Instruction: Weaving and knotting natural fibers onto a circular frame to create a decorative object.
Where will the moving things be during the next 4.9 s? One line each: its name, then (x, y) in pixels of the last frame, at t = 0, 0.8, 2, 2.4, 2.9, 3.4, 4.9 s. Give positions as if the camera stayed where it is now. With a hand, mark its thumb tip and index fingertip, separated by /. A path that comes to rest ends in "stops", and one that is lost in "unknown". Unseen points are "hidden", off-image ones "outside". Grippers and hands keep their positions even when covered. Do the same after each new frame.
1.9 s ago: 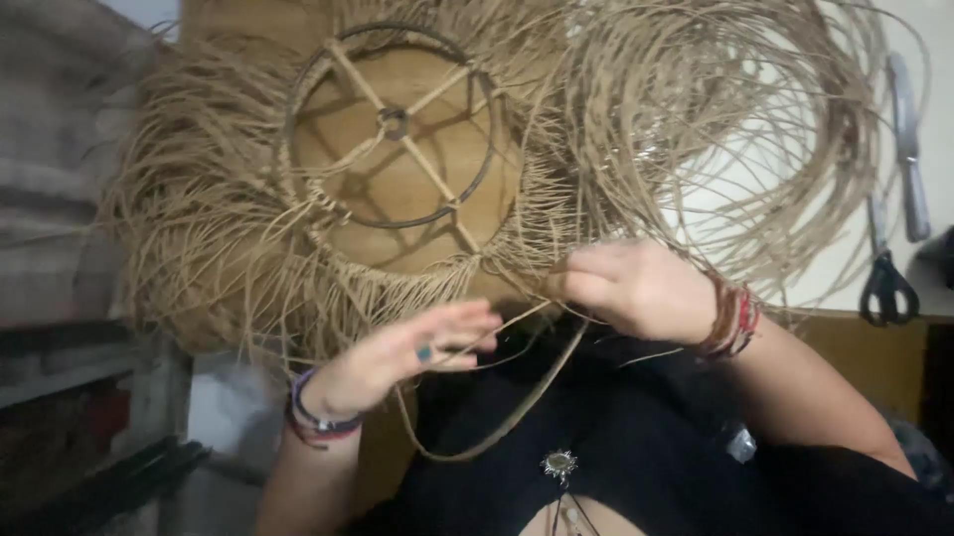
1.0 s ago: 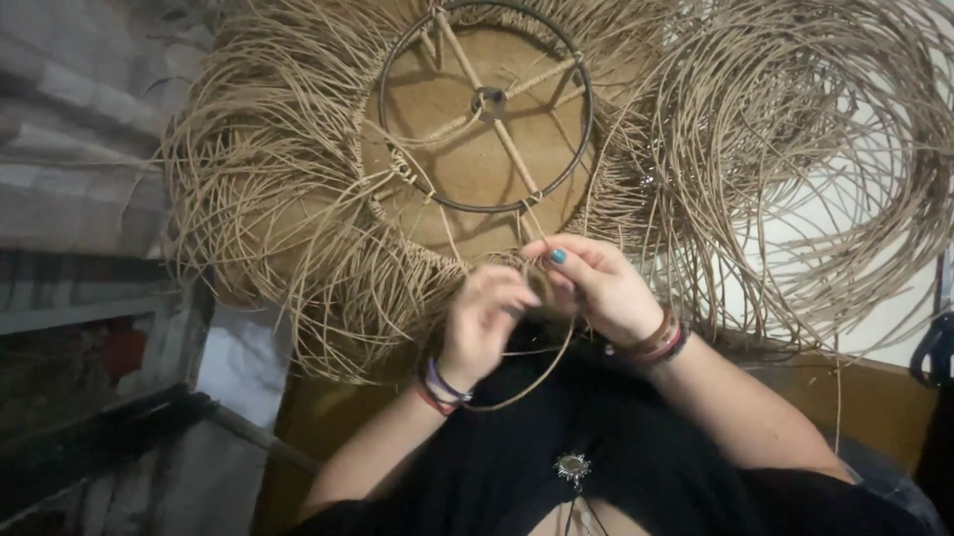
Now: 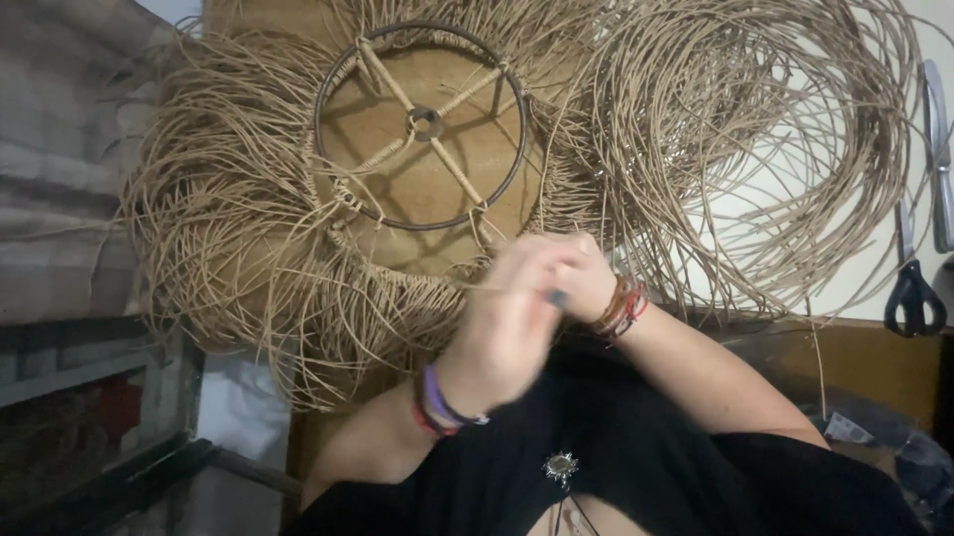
tan fiber strand: (499, 253) (514, 356) (499, 378) (483, 382) (483, 381) (509, 422) (453, 372)
left hand: (562, 279)/(591, 250) (604, 229)/(615, 162) (424, 282)/(463, 301) (311, 161)/(363, 208) (314, 243)/(392, 280) (444, 248)/(457, 209) (342, 240)/(373, 230)
right hand: (535, 265)/(517, 271) (503, 276)/(493, 271) (494, 262)/(477, 252) (499, 251)/(497, 253) (494, 252)/(480, 253) (480, 298)/(487, 307) (484, 213)/(484, 210)

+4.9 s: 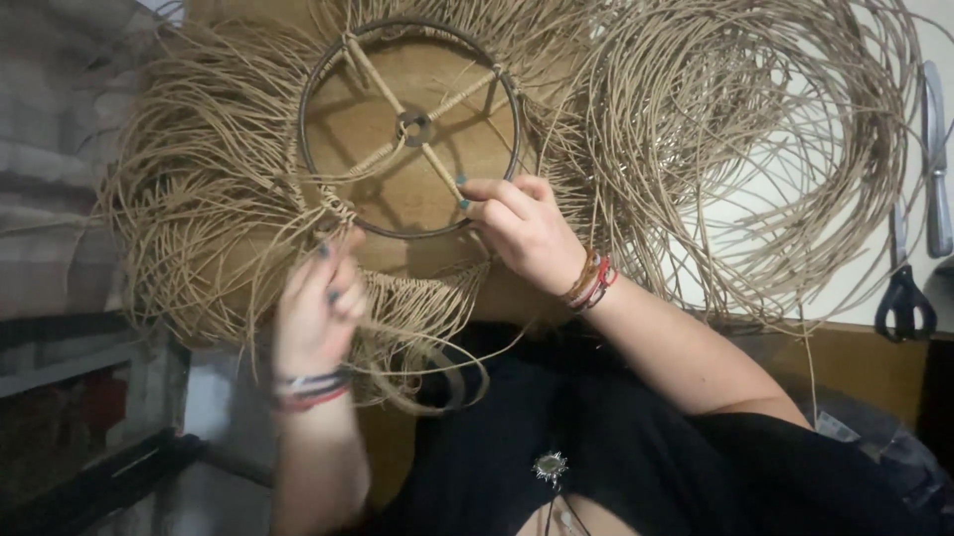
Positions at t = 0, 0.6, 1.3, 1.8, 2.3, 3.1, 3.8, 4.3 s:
tan fiber strand: (440, 380) (344, 326) (376, 266) (340, 253) hidden hidden hidden hidden
tan fiber strand: hidden hidden hidden hidden hidden (571, 274) (633, 274) (639, 290)
left hand: (326, 245)/(359, 234) (332, 354)/(325, 327) (327, 220)/(322, 204) (314, 225)/(302, 199) (414, 301)/(388, 273) (557, 173)/(558, 125) (477, 172)/(510, 178) (613, 309)/(629, 293)
right hand: (472, 218)/(473, 216) (465, 225)/(452, 215) (368, 226)/(381, 221) (350, 223)/(375, 231) (441, 250)/(433, 221) (601, 308)/(585, 288) (840, 207)/(829, 204) (676, 202)/(643, 205)

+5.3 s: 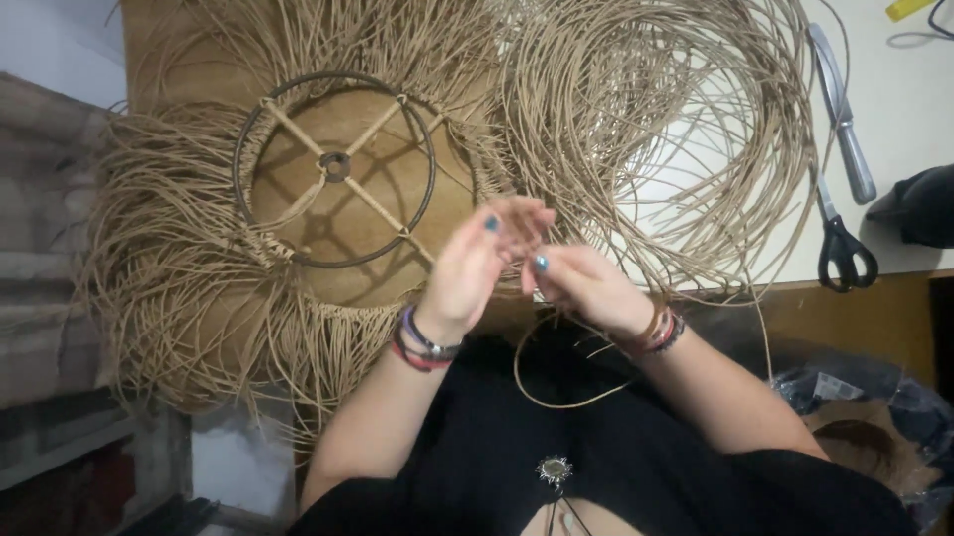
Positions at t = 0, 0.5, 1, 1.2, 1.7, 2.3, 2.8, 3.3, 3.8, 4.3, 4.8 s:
tan fiber strand: (525, 342) (505, 309) (521, 305) (518, 282) (515, 280) (491, 345) (515, 303) (469, 315) (516, 319) (482, 327) (395, 357)
left hand: (495, 217)/(531, 201) (377, 167)/(404, 158) (487, 220)/(516, 199) (497, 230)/(530, 212) (439, 210)/(465, 228) (396, 286)/(317, 235) (459, 321)/(464, 317) (381, 358)/(389, 374) (501, 334)/(503, 334) (455, 346)/(468, 340) (361, 286)/(335, 231)
right hand: (534, 251)/(538, 294) (542, 314)/(558, 346) (540, 291)/(516, 296) (525, 298)/(519, 321) (538, 289)/(528, 307) (548, 335)/(550, 339) (590, 300)/(588, 301) (575, 276)/(572, 278) (535, 311)/(530, 307) (518, 323)/(495, 307) (375, 241)/(366, 236)

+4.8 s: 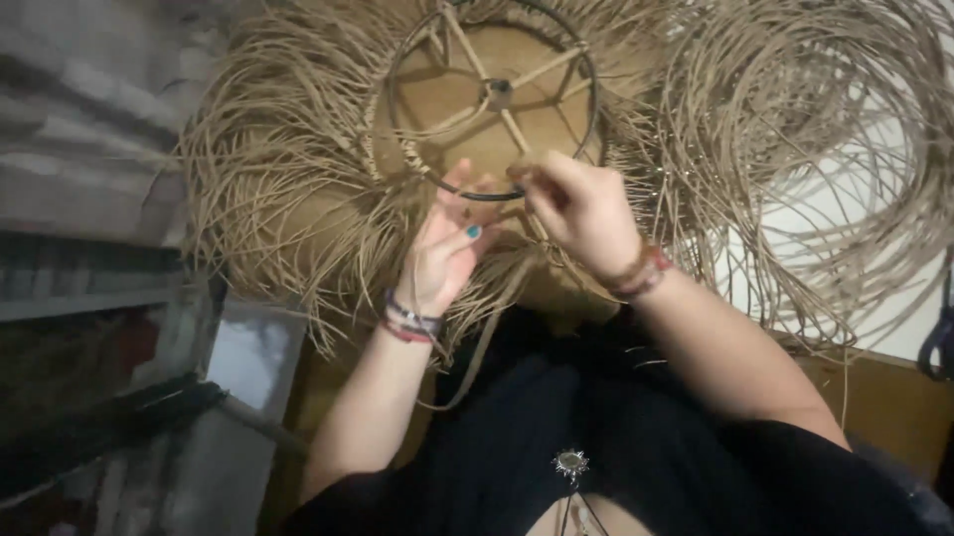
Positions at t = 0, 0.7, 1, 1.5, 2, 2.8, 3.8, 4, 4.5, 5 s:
tan fiber strand: (499, 305) (525, 241) (547, 217) (545, 235) (519, 270) (517, 235) (515, 245) (539, 368) (590, 350) (595, 349)
left hand: (485, 226)/(471, 164) (566, 275)/(579, 260) (569, 189)/(571, 193) (717, 219)/(759, 128) (476, 286)/(503, 273) (408, 179)/(456, 227) (505, 335)/(521, 344) (473, 230)/(487, 192) (494, 207)/(524, 198) (497, 218)/(514, 219)
right hand: (522, 184)/(515, 177) (565, 277)/(547, 248) (566, 233)/(559, 217) (547, 258)/(546, 262) (542, 251)/(530, 242) (538, 244)/(537, 236) (527, 259)/(508, 270) (516, 257)/(513, 284) (520, 196)/(512, 175) (518, 195)/(511, 176)

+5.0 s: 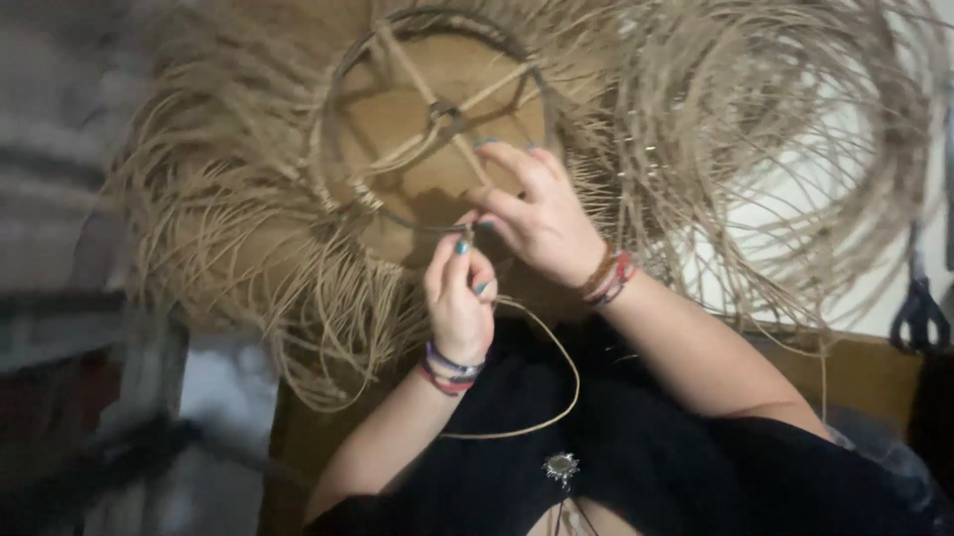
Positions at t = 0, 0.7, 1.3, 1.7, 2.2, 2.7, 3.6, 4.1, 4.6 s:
tan fiber strand: (571, 372) (539, 349) (372, 272) hidden hidden hidden hidden hidden hidden
tan fiber strand: hidden hidden hidden hidden (748, 268) (657, 222) (740, 377) (727, 352) (645, 329)
left hand: (459, 241)/(478, 242) (387, 209)/(408, 201) (383, 287)/(391, 270) (612, 274)/(651, 268) (660, 233)/(694, 211) (547, 139)/(577, 150) (515, 274)/(522, 285) (508, 293)/(514, 313) (613, 351)/(618, 364)
right hand: (479, 217)/(471, 196) (486, 222)/(493, 213) (536, 256)/(512, 220) (770, 220)/(737, 190) (758, 234)/(731, 190) (719, 256)/(708, 264) outside/(943, 175) outside/(945, 168) (703, 278)/(678, 298)

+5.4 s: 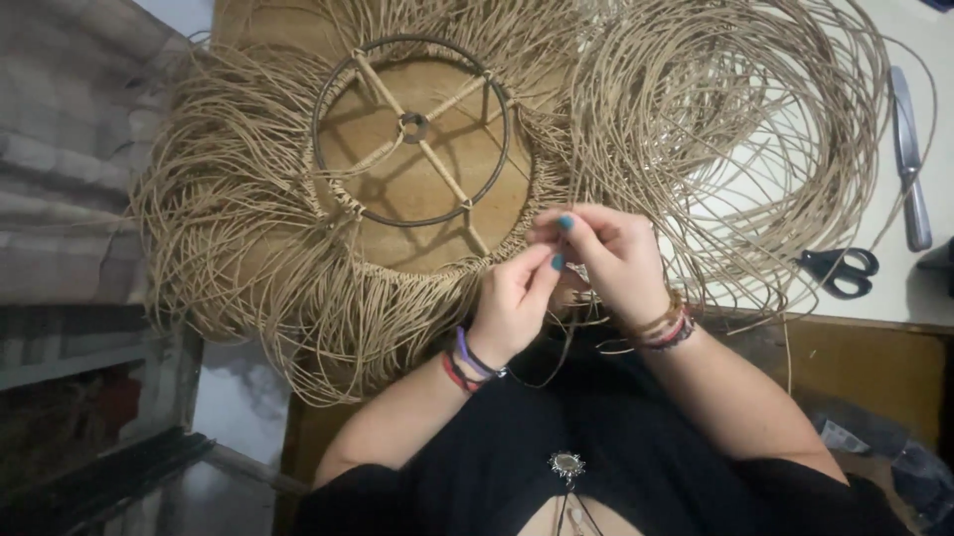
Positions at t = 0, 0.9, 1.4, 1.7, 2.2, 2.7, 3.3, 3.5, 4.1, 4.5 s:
tan fiber strand: (563, 320) (509, 272) (386, 301) (523, 280) (411, 327) (441, 359) (428, 302) (467, 343) (491, 247) (479, 243)
left hand: (555, 258)/(572, 264) (408, 203)/(439, 219) (553, 323)/(526, 242) (461, 307)/(477, 299) (311, 379)/(333, 378) (358, 380)/(387, 340) (407, 228)/(405, 216) (421, 262)/(434, 261) (490, 210)/(486, 205) (458, 248)/(429, 191)
right hand: (559, 218)/(536, 224) (556, 280)/(555, 308) (546, 302)/(542, 295) (583, 277)/(590, 277) (529, 309)/(526, 297) (528, 265)/(515, 269) (456, 220)/(460, 167) (488, 248)/(475, 244) (504, 252)/(498, 244) (507, 254)/(491, 243)

